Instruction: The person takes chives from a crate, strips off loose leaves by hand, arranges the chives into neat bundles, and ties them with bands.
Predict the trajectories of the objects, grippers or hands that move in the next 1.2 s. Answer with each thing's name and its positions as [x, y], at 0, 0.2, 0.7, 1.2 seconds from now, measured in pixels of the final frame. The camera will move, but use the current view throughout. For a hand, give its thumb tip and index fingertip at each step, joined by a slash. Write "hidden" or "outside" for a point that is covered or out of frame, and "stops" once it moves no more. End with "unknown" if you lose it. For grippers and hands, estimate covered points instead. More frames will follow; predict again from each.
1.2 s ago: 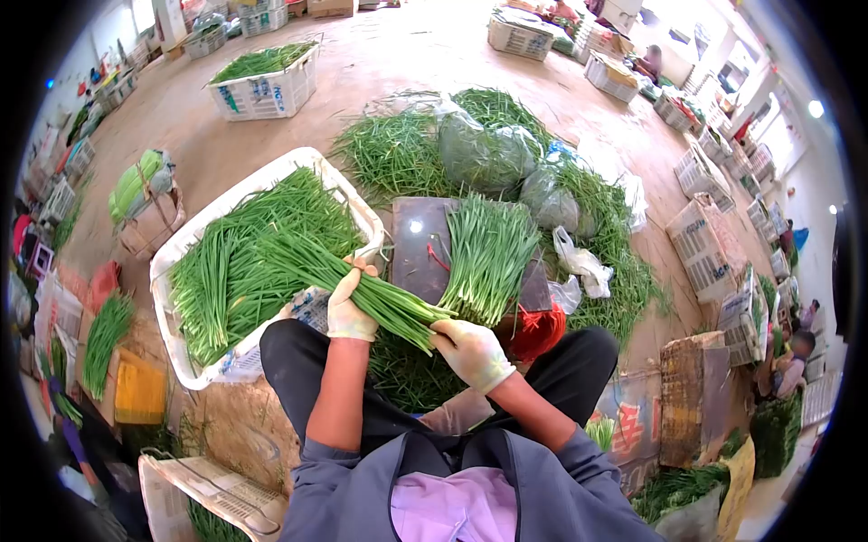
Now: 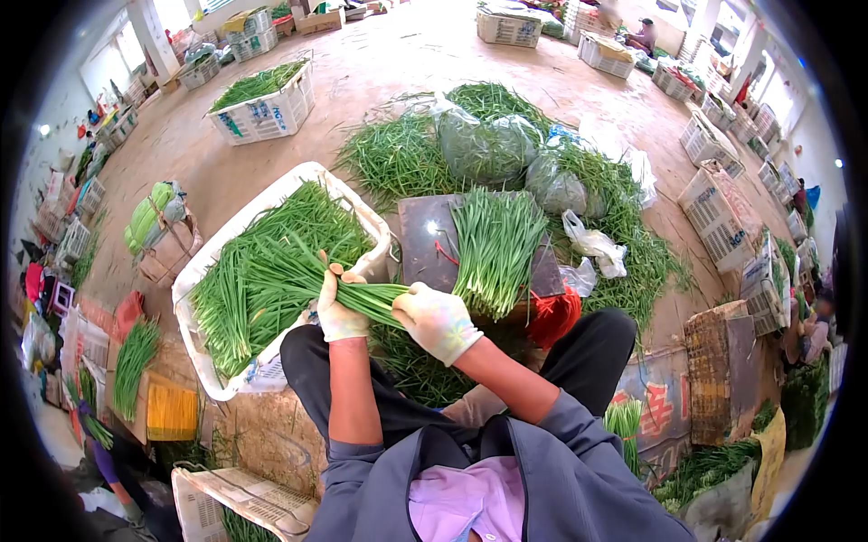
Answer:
handful of green chives: [339, 290] [343, 289] [448, 244] [497, 250]
left hand: [321, 274]/[320, 253] [326, 271]/[327, 253] [461, 213]/[460, 208] [498, 253]/[451, 253]
right hand: [404, 312]/[410, 308] [415, 322]/[421, 302] [470, 314]/[488, 284] [476, 274]/[507, 270]

